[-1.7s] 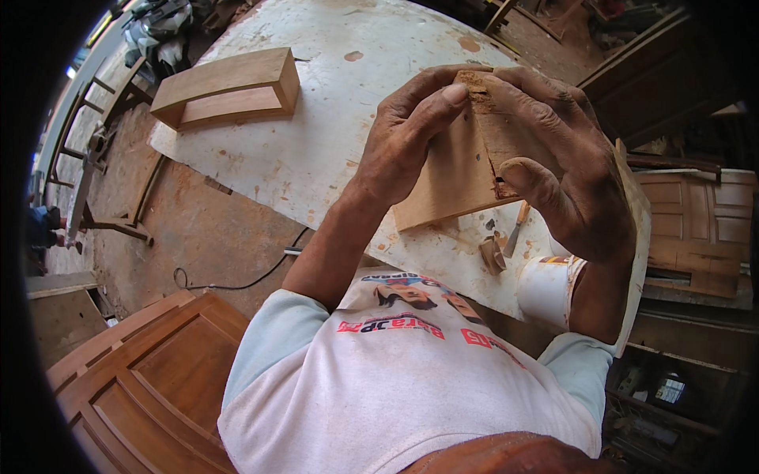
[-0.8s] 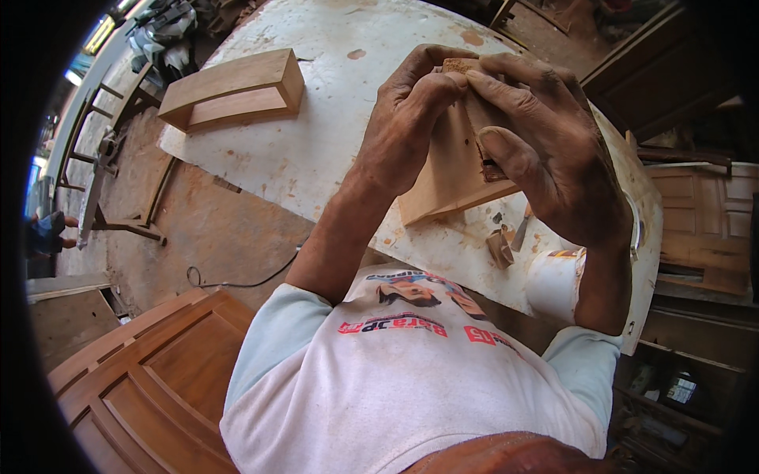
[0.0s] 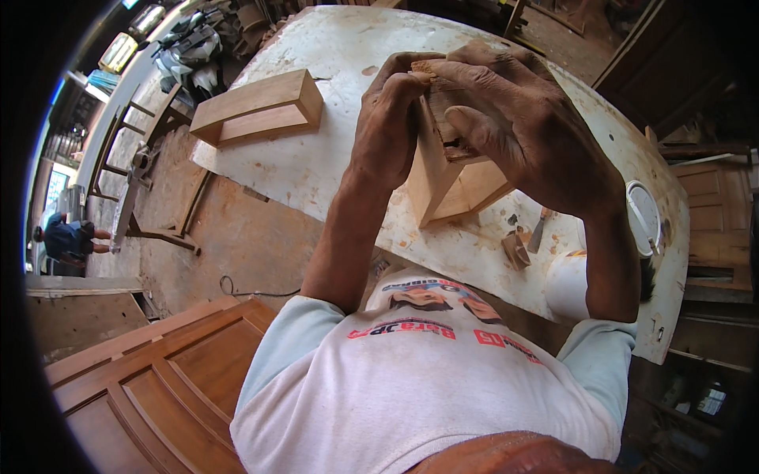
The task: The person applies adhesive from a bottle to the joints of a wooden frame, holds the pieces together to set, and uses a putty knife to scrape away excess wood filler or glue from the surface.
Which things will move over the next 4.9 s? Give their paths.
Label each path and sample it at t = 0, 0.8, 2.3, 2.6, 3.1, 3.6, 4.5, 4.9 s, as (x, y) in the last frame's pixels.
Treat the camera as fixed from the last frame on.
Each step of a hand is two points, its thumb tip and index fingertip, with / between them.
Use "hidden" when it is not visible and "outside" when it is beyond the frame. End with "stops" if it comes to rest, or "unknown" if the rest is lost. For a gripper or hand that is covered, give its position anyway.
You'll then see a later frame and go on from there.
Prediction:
wooden box frame with chipped corner: (465, 160) (465, 158) (488, 139) (489, 139) (485, 141) (484, 140) (465, 136) (469, 138)
small white glue bottle: hidden hidden (530, 200) (534, 207) (536, 211) (561, 209) (574, 97) (563, 88)
left hand: (418, 74)/(439, 63) (409, 88)/(437, 59) (419, 83)/(446, 67) (418, 75)/(446, 66) (415, 66)/(445, 68) (403, 47)/(434, 57) (452, 165)/(413, 57) (408, 88)/(442, 80)
right hand: (466, 116)/(447, 72) (460, 116)/(449, 70) (521, 200)/(527, 199) (527, 208)/(532, 205) (531, 213)/(533, 212) (555, 209)/(556, 201) (570, 98)/(569, 85) (554, 89)/(553, 79)

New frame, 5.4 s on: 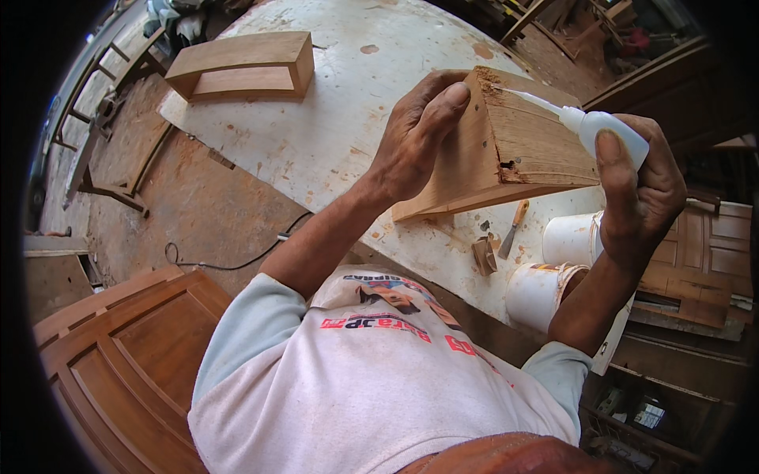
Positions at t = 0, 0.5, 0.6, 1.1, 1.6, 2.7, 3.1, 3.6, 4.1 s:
small white glue bottle: (608, 137) (608, 137) (609, 135) (606, 123) (602, 123) (599, 111) (598, 112) (601, 121) (602, 129)
left hand: (456, 88)/(474, 81) (470, 233)/(435, 71) (474, 236)/(440, 78) (473, 216)/(447, 91) (471, 214)/(447, 92) stops
right hand: (604, 135)/(602, 124) (603, 135)/(602, 124) (602, 132)/(601, 122) (595, 117)/(597, 109) (594, 115)/(597, 110) (591, 106)/(593, 102) (591, 106)/(592, 98) (593, 118)/(596, 109) (594, 124)/(599, 115)

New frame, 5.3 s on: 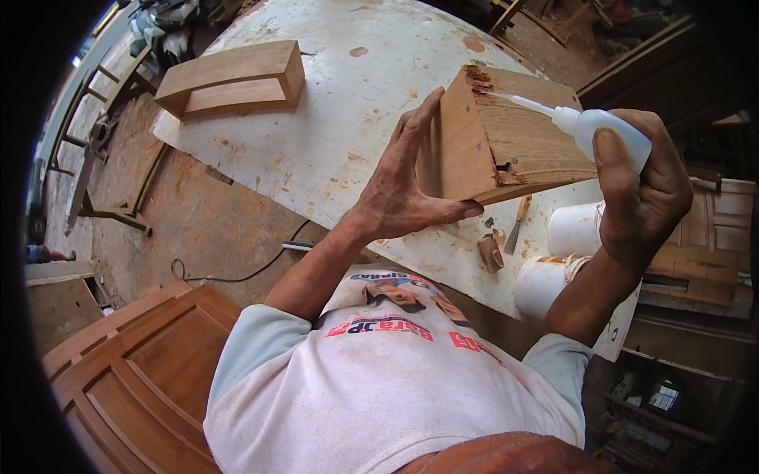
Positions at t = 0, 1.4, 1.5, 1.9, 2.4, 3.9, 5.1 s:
wooden box frame with chipped corner: (492, 146) (493, 146) (492, 146) (493, 146) (491, 145) (525, 173) (529, 175)
small white glue bottle: (608, 136) (595, 112) (591, 108) (599, 114) (608, 133) (540, 228) (558, 210)
left hand: (470, 215)/(440, 94) (470, 214)/(442, 95) (469, 213)/(442, 94) (470, 214)/(443, 94) (469, 214)/(441, 94) (470, 184)/(479, 171) (476, 169)/(480, 161)
right hand: (600, 130)/(602, 122) (588, 107)/(589, 102) (583, 104)/(585, 98) (593, 109)/(595, 103) (601, 126)/(603, 119) (538, 227)/(540, 224) (553, 212)/(559, 204)

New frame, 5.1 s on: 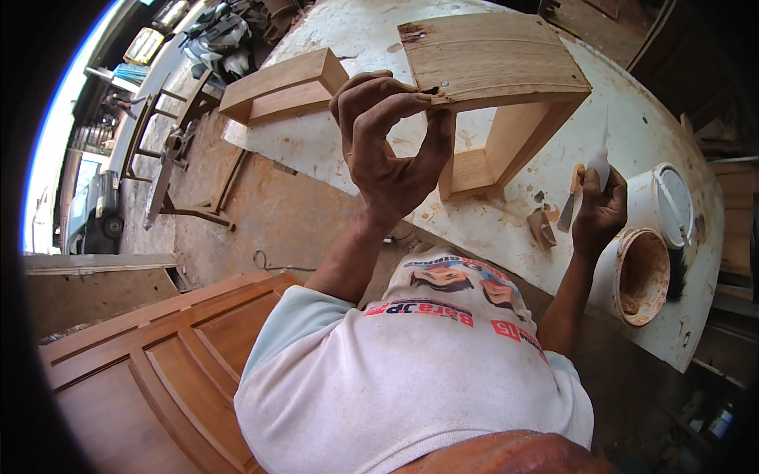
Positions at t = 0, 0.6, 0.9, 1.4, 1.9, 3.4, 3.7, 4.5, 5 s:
wooden box frame with chipped corner: (493, 104) (486, 107) (491, 107) (472, 149) (455, 194) (419, 184) stops
small white glue bottle: (598, 169) (621, 194) (631, 202) (628, 214) (591, 200) (415, 143) (419, 138) (422, 138) (439, 114)
left hand: (446, 114)/(422, 97) (444, 114)/(411, 83) (466, 147)/(394, 57) (448, 113)/(388, 85) (409, 160)/(395, 165) (366, 165)/(362, 159) stops
right hand: (591, 171)/(599, 164) (617, 200)/(622, 180) (634, 207)/(630, 188) (634, 222)/(625, 211) (597, 203)/(588, 198) (407, 142)/(411, 143) (411, 137)/(415, 138) (415, 136)/(419, 137) (434, 112)/(437, 105)

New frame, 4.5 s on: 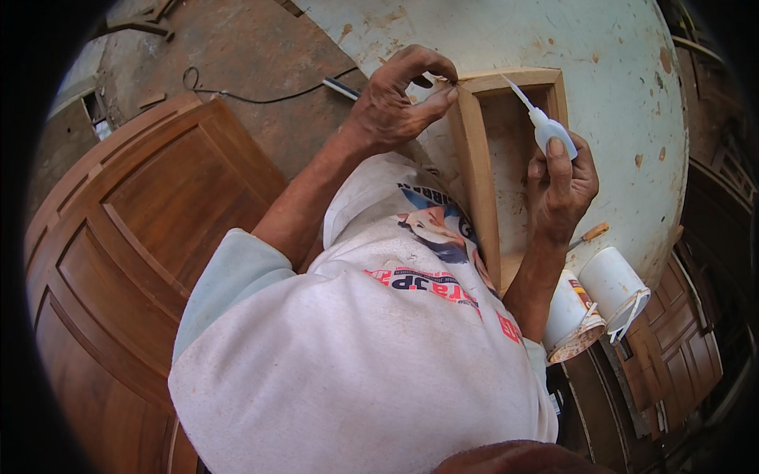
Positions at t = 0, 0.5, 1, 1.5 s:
small white glue bottle: (553, 137) (589, 131) stops
right hand: (556, 140)/(550, 130) (595, 138)/(595, 118) (583, 130)/(592, 128) (596, 160)/(603, 159)

